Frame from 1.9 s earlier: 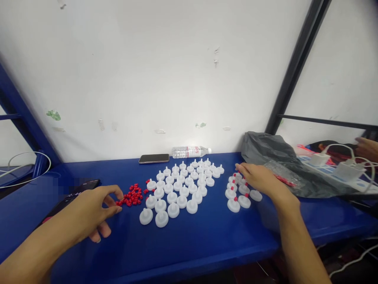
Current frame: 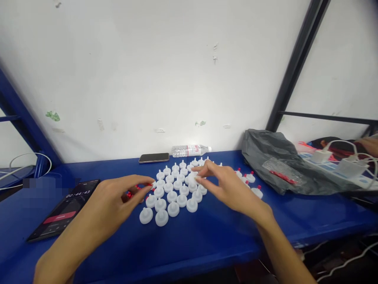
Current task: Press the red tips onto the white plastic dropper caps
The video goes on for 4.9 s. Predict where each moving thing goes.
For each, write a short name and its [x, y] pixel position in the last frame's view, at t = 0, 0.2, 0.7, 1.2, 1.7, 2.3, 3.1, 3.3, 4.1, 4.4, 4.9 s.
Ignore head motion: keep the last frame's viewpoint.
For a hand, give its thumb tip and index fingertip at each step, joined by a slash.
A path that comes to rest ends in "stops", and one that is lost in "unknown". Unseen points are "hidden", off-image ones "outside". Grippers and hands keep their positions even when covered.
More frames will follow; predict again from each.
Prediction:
white dropper cap: [194, 177] [189, 189] [187, 191] [185, 188] [176, 197] [179, 195] [224, 186] [222, 185] [220, 187] [219, 188] hidden
white dropper cap: [202, 189] [202, 189] [202, 189] [202, 189] [202, 189] [202, 189] [202, 189] [202, 189] [207, 193] [204, 172] [191, 190]
small red tip: [153, 187] [167, 186] [180, 193] [179, 194] [177, 203] [205, 189] [220, 181] [221, 178] hidden hidden hidden
small red tip: hidden hidden hidden hidden hidden hidden [117, 205] [117, 205] [121, 204] [135, 191] [163, 189]
left hand: [152, 187]/[152, 185] [167, 188]/[166, 189] [177, 195]/[178, 197] [176, 194]/[180, 194] [185, 202]/[183, 178] [189, 197]/[187, 177] [114, 207]/[116, 203] [114, 204]/[113, 204] [118, 207]/[116, 212] [134, 193]/[130, 198] [164, 193]/[165, 192]
right hand: [199, 180]/[201, 182] [185, 194]/[183, 190] [178, 198]/[180, 190] [181, 200]/[171, 181] [174, 203]/[169, 194] [180, 200]/[177, 200] [222, 183]/[216, 183] [222, 182]/[214, 182] [208, 186]/[207, 189] [207, 173]/[207, 175] [181, 200]/[179, 172]

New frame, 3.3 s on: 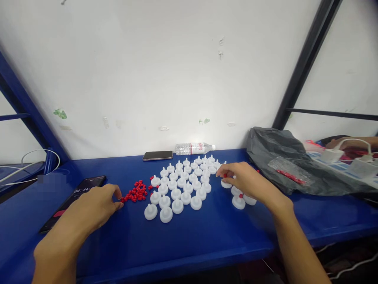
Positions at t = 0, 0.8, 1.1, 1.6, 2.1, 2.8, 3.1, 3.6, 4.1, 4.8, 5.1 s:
white dropper cap: [207, 187] [211, 191] [208, 170] [195, 188] [190, 193] [190, 192] [186, 185] [186, 182] [180, 190] [181, 190] [212, 191]
small red tip: [122, 200] [126, 200] [140, 188] [168, 186] [177, 191] [180, 191] [184, 192] [186, 195] [182, 203] [190, 197] [213, 183]
left hand: [120, 200]/[119, 200] [123, 203]/[121, 207] [139, 190]/[135, 194] [169, 190]/[169, 189] [176, 192]/[180, 193] [178, 191]/[182, 193] [182, 193]/[186, 194] [187, 194]/[181, 174] [188, 206]/[190, 176] [187, 197]/[187, 176] [150, 183]/[152, 180]
right hand: [226, 180]/[218, 180] [213, 184]/[211, 187] [211, 170]/[212, 173] [185, 197]/[184, 169] [179, 208]/[176, 175] [181, 207]/[176, 177] [186, 194]/[176, 177] [192, 188]/[182, 182] [186, 194]/[181, 204] [187, 195]/[185, 199] [210, 188]/[213, 189]

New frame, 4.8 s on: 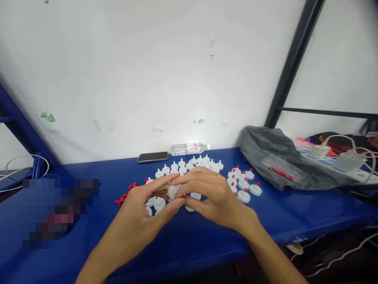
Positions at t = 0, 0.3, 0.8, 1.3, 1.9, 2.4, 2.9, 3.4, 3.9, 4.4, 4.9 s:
white dropper cap: [174, 192] [207, 191] [215, 194] hidden hidden hidden hidden hidden hidden hidden hidden
white dropper cap: [195, 195] [195, 195] [195, 195] [196, 195] [196, 188] [194, 182] [187, 199] [179, 184] [180, 187] [180, 191] [178, 195]
small red tip: [183, 198] [207, 183] [216, 186] hidden hidden hidden hidden hidden hidden hidden hidden
small red tip: hidden hidden [125, 200] hidden hidden [140, 192] [179, 203] [173, 187] [181, 200] [182, 206] [180, 212]
left hand: [181, 198]/[181, 177] [143, 186]/[145, 183] [124, 202]/[129, 205] [124, 208]/[125, 211] [124, 206]/[122, 210] [142, 189]/[139, 193] [177, 202]/[180, 207] [171, 190]/[175, 188] [179, 199]/[186, 192] [189, 206]/[185, 177] [188, 214]/[187, 188]
right hand: [180, 197]/[178, 200] [204, 188]/[207, 189] [211, 193]/[212, 192] [198, 194]/[195, 195] [199, 184]/[199, 188] [193, 182]/[190, 179] [170, 218]/[169, 181] [170, 208]/[167, 176] [174, 210]/[165, 180] [175, 241]/[166, 167] [174, 250]/[165, 176]

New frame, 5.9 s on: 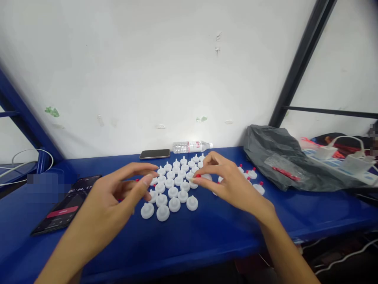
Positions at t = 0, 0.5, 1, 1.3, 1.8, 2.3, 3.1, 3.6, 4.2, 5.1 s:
white dropper cap: [205, 179] [212, 196] [211, 194] [211, 194] [211, 194] [211, 194] [211, 194] [211, 194] hidden hidden
white dropper cap: [192, 203] [192, 203] [192, 203] [192, 203] [192, 203] [193, 206] [193, 189] [194, 188] [191, 190] [190, 181]
small red tip: [198, 176] [212, 187] hidden hidden hidden hidden hidden hidden hidden hidden
small red tip: hidden hidden [119, 199] [119, 199] [120, 199] [122, 200] [139, 190] [158, 180] [168, 182] [183, 186]
left hand: [158, 175]/[156, 172] [131, 174]/[113, 159] [113, 198]/[121, 190] [118, 199]/[122, 194] [120, 199]/[120, 200] [117, 201]/[116, 204] [105, 207]/[113, 205] [161, 179]/[168, 183] [186, 190]/[187, 196] [181, 185]/[185, 189]
right hand: [193, 182]/[194, 181] [206, 193]/[210, 197] [195, 188]/[202, 195] [196, 181]/[195, 181] [197, 180]/[193, 175] [193, 204]/[194, 204] [193, 193]/[188, 190] [187, 193]/[191, 190] [187, 193]/[187, 193] [190, 187]/[182, 178]

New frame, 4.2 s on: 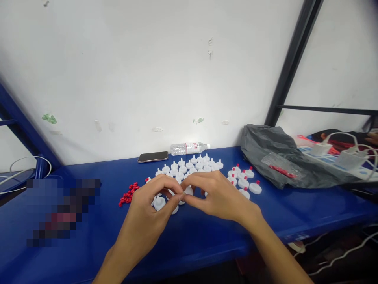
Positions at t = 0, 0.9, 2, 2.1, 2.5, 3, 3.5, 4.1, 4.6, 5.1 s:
white dropper cap: [188, 192] [186, 182] [173, 194] [173, 194] [183, 186] [197, 206] [202, 197] stops
white dropper cap: [191, 185] [191, 185] [191, 185] [191, 185] [191, 185] [191, 185] [191, 185] [192, 186] [190, 184] [181, 189]
small red tip: [164, 185] [179, 188] hidden hidden [190, 193] [199, 198] hidden hidden hidden hidden
small red tip: hidden hidden hidden hidden hidden hidden [121, 203] [124, 203] [129, 191] [167, 186]
left hand: [182, 192]/[183, 198] [177, 187]/[181, 191] [188, 205]/[190, 190] [188, 205]/[191, 190] [180, 190]/[181, 182] [129, 193]/[132, 192] [119, 203]/[121, 201] [121, 204]/[119, 206] [131, 190]/[127, 195] [170, 188]/[168, 185]
right hand: [183, 195]/[183, 195] [187, 189]/[178, 180] [179, 200]/[173, 211] [181, 198]/[174, 211] [184, 196]/[181, 198] [199, 204]/[195, 209] [194, 190]/[188, 182] [191, 189]/[189, 189] [189, 188]/[183, 183] [179, 200]/[171, 176]

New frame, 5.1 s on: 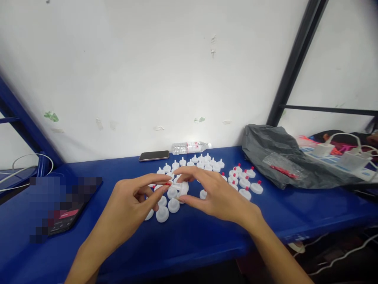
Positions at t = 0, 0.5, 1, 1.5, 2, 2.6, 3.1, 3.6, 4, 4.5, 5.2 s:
white dropper cap: [183, 188] [181, 188] [177, 192] [170, 200] [199, 203] [207, 199] hidden hidden hidden hidden hidden
white dropper cap: [182, 197] [182, 197] [182, 197] [182, 197] [182, 197] [182, 197] [184, 199] [188, 203] [188, 204] [186, 196] [182, 195]
small red tip: [169, 185] [171, 187] [168, 190] [166, 203] [197, 194] [207, 191] hidden hidden hidden hidden hidden
left hand: [171, 187]/[170, 184] [172, 188]/[173, 187] [169, 191]/[169, 185] [176, 205]/[184, 182] [166, 183]/[165, 173] [120, 186]/[125, 180] [123, 197]/[126, 198] [124, 198]/[125, 200] [126, 200]/[125, 203] [125, 198]/[125, 204] [175, 195]/[180, 198]
right hand: [180, 199]/[173, 175] [180, 199]/[173, 182] [181, 199]/[167, 185] [172, 209]/[158, 199] [192, 202]/[193, 200] [206, 197]/[207, 197] [189, 196]/[184, 196] [188, 197]/[187, 201] [188, 205]/[186, 203] [187, 202]/[180, 193] [182, 202]/[172, 182]

